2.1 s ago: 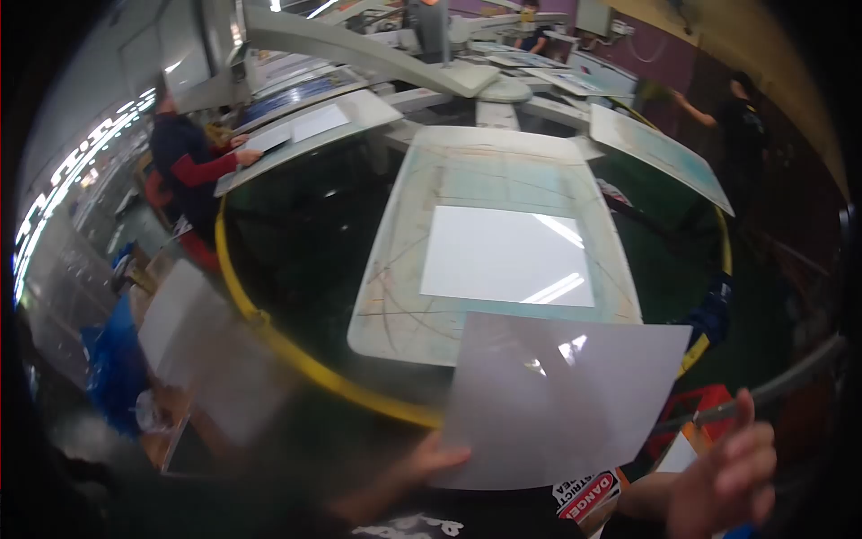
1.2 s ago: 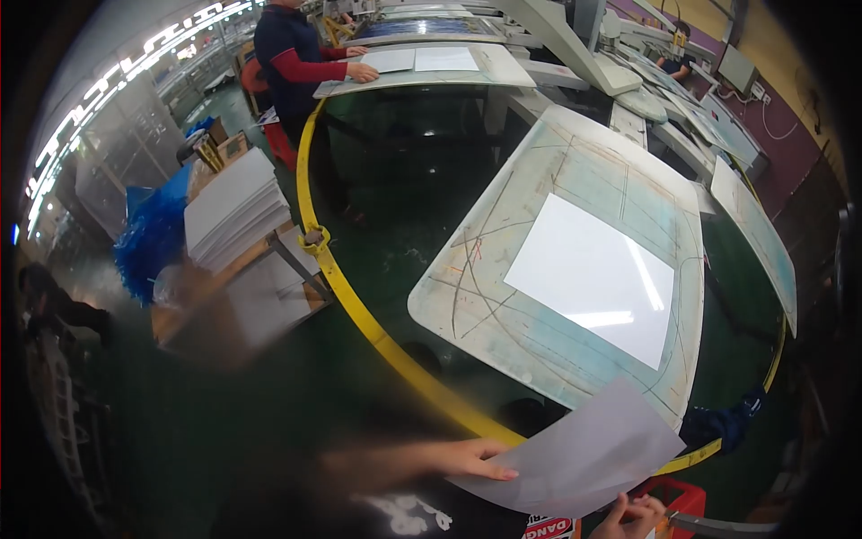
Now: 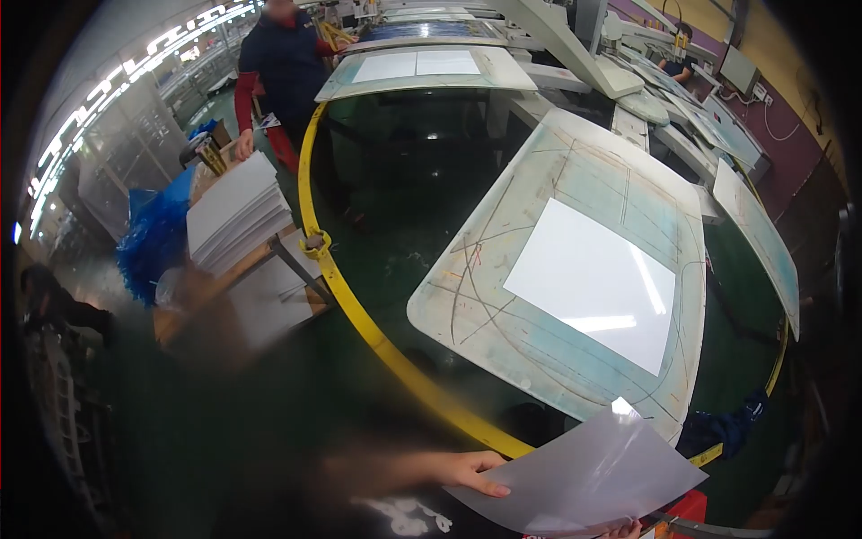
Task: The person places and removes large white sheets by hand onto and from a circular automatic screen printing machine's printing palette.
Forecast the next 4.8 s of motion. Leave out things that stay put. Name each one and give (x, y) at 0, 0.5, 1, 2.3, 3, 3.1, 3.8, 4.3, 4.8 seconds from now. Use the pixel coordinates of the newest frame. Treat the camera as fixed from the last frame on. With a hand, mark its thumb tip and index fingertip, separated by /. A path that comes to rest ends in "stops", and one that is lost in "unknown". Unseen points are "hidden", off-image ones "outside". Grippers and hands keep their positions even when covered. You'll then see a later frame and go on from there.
glossy white sheet: (593, 474) (598, 455) (596, 438) (606, 281) (596, 276) (598, 276) (592, 283) (605, 293) (605, 293)
left hand: (506, 497)/(517, 488) (506, 475)/(519, 460) (503, 449)/(515, 425) (528, 291)/(529, 243) (523, 290)/(524, 242) (523, 289)/(524, 241) (523, 287)/(524, 247) (531, 374)/(566, 332) (506, 513)/(539, 499)
right hand: (638, 523)/(631, 517) (641, 522)/(640, 513) (642, 526)/(647, 519) (647, 341)/(681, 337) (640, 336)/(675, 333) (640, 337)/(675, 334) (638, 341)/(665, 333) (639, 482)/(667, 472) outside

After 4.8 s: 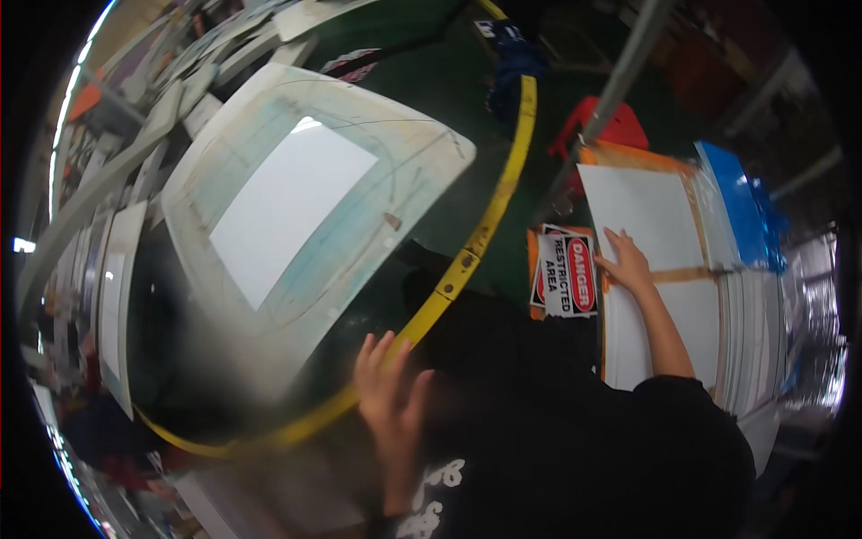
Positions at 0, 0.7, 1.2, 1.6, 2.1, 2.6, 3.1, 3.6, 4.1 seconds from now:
glossy white sheet: (644, 216) (636, 203) (576, 185) (445, 273) (401, 277) (329, 256) (256, 193) (263, 217) (264, 221)
left hand: (425, 376)/(406, 345) (582, 293)/(575, 259) (516, 277)/(529, 262) (384, 399)/(372, 378) (333, 414)/(333, 407) (310, 389)/(293, 385) (254, 278)/(215, 263) (265, 287)/(234, 279) (264, 286)/(233, 278)
right hand: (598, 262)/(608, 228) (615, 241)/(626, 223) (639, 226)/(664, 203) (549, 244)/(563, 216) (517, 240)/(527, 218) (463, 220)/(479, 174) (340, 142)/(352, 106) (327, 173)/(338, 136) (331, 177)/(345, 139)

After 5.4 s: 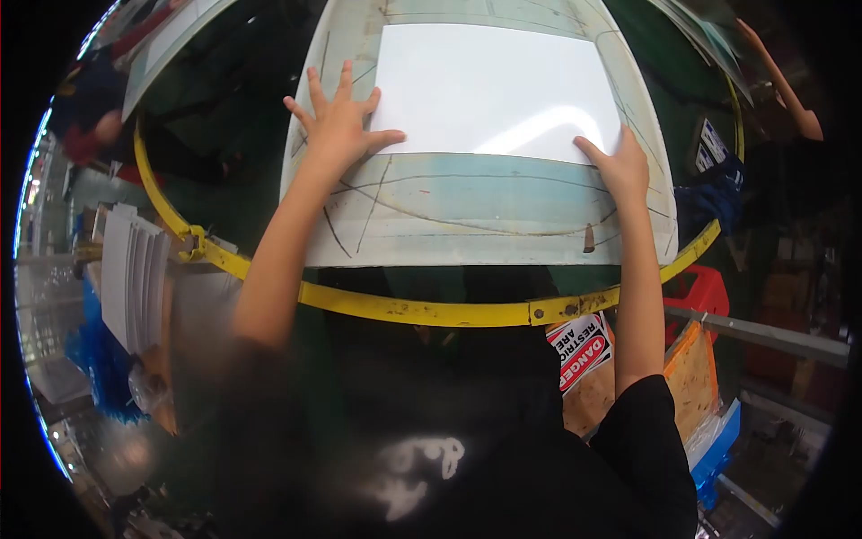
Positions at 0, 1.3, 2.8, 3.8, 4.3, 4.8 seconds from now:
glossy white sheet: (496, 92) (584, 139) (584, 139) hidden hidden hidden
glossy white sheet: (613, 484) (613, 484) (607, 487) (634, 231) (516, 71) (493, 82)
left hand: (398, 142)/(374, 96) (502, 375)/(517, 353) (534, 428)/(550, 413) (544, 324)/(548, 286) (409, 123)/(388, 82) (390, 137)/(369, 96)
right hand: (579, 141)/(614, 133) (605, 452)/(632, 445) (681, 461)/(662, 477) (714, 326)/(722, 316) (624, 141)/(668, 136) (592, 131)/(639, 122)

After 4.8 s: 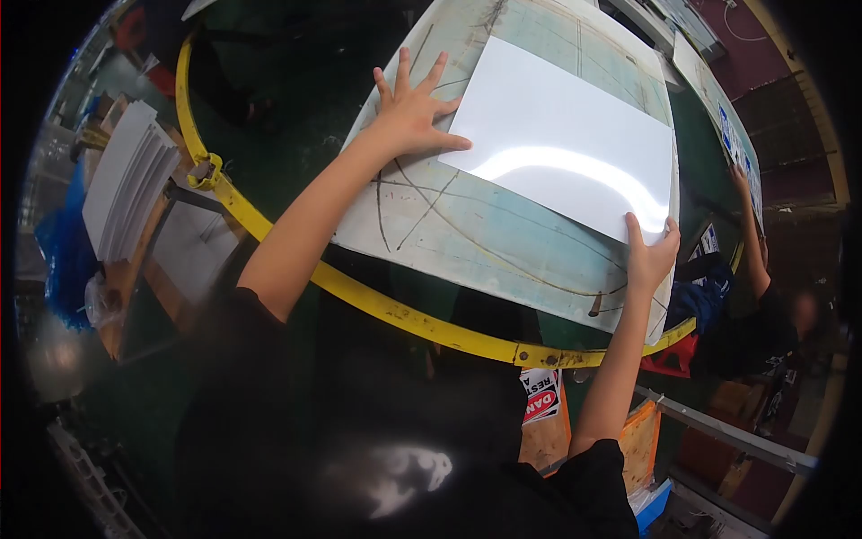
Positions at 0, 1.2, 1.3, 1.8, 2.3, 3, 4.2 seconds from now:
glossy white sheet: hidden hidden hidden (551, 538) (551, 538) outside (619, 385)
left hand: (464, 152)/(455, 105) (466, 148)/(457, 120) (482, 157)/(480, 132) (489, 411)/(494, 406) (499, 435)/(505, 432) (520, 492)/(540, 474) (504, 406)/(498, 400)
right hand: (632, 215)/(670, 221) (633, 242)/(641, 228) (642, 301)/(661, 274) (553, 480)/(578, 476) (559, 491)/(568, 487) (656, 485)/(642, 500) (630, 415)/(650, 408)

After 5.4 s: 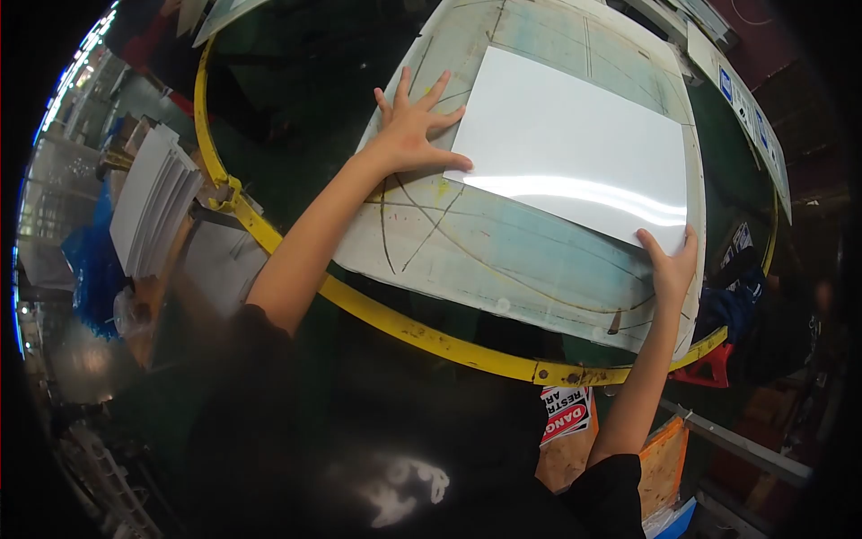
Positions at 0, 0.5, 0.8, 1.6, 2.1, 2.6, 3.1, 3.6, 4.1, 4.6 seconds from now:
left hand: (465, 177)/(458, 116) (462, 174)/(456, 114) (463, 174)/(458, 115) (465, 176)/(464, 118) (464, 174)/(464, 118) (462, 172)/(462, 120) (527, 439)/(547, 424) (531, 520)/(548, 522) outside/(563, 537) (552, 522)/(574, 516)
right hand: (642, 232)/(683, 222) (636, 233)/(678, 221) (636, 234)/(676, 223) (634, 241)/(669, 238) (633, 237)/(672, 235) (634, 253)/(657, 240) (570, 511)/(596, 511) (582, 524)/(588, 528) outside unknown

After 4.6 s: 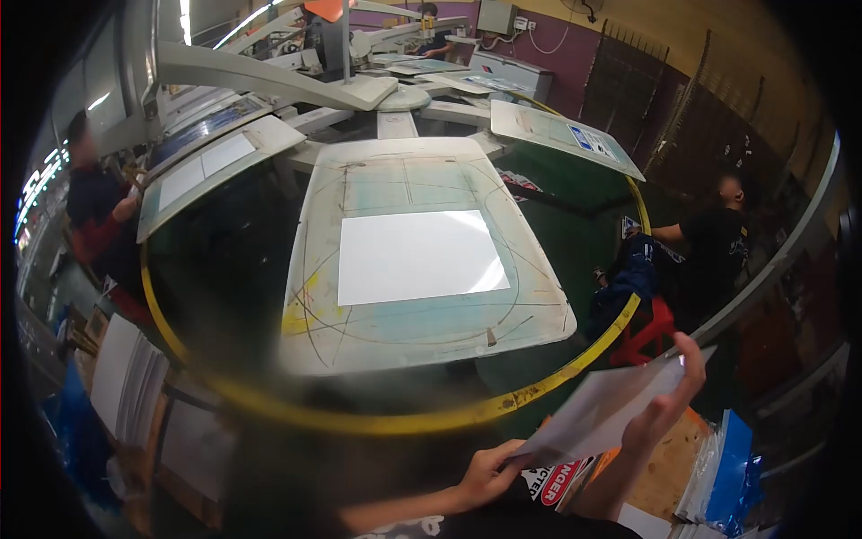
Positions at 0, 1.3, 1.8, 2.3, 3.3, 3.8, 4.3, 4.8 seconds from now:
glossy white sheet: (609, 408) (626, 457) (622, 455) (593, 440) (596, 454) (599, 460) (598, 463) (597, 455)
left hand: (526, 460)/(536, 442) (556, 474)/(567, 455) (548, 469)/(561, 428) (558, 465)/(570, 431) (559, 466)/(566, 448) (571, 459)/(582, 438) (569, 467)/(575, 445) (571, 463)/(578, 431)
right hand: (666, 397)/(680, 347) (645, 400)/(633, 390) (624, 405)/(612, 396) (592, 419)/(580, 411) (598, 437)/(587, 430) stops

